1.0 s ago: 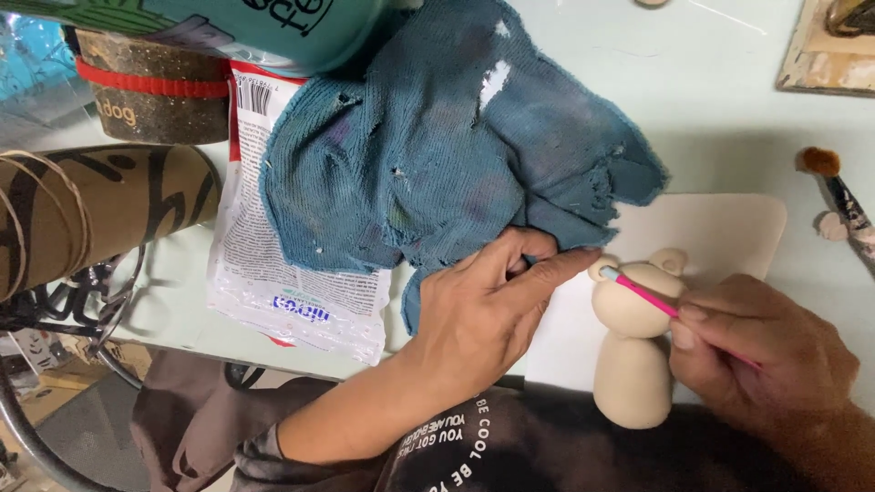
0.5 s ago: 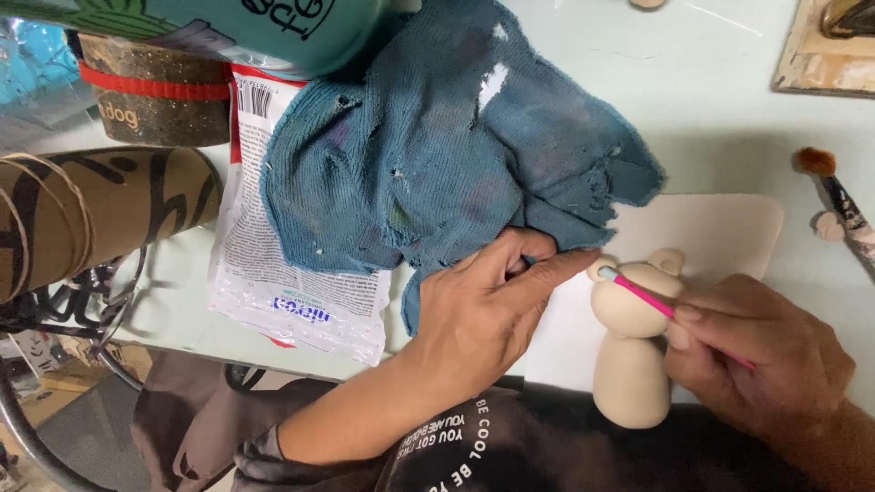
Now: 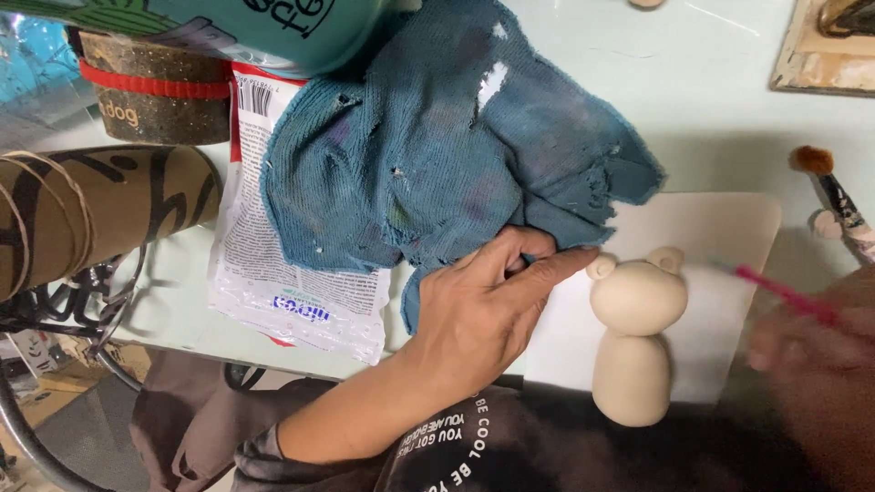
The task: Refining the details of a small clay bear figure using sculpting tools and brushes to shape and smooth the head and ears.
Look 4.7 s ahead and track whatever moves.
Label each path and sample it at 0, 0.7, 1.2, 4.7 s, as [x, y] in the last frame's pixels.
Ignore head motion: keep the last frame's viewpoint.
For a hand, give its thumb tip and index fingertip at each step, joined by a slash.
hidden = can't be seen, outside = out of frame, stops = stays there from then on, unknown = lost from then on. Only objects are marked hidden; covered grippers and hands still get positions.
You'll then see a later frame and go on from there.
pink sculpting tool with pale blue tip: [793, 297] [681, 318] [676, 320] [748, 306]
right hand: [830, 317]/[787, 354] [673, 332]/[679, 308] [653, 321]/[667, 302] [764, 303]/[742, 284]

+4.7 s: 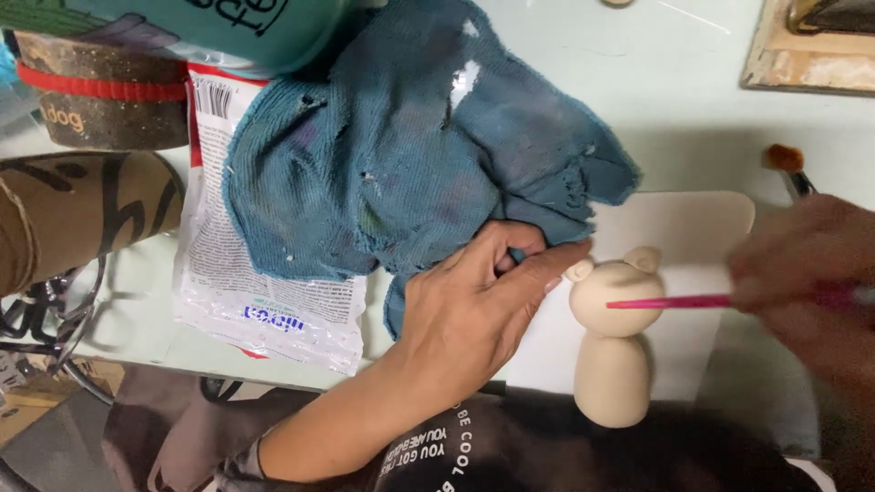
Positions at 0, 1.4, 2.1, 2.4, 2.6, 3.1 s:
pink sculpting tool with pale blue tip: [731, 301] [678, 295] [698, 300] [681, 292] [683, 293] [765, 282]
right hand: [748, 297]/[725, 279] [686, 321]/[657, 293] [725, 319]/[687, 302] [678, 307]/[656, 292] [683, 305]/[658, 286] [781, 285]/[772, 301]

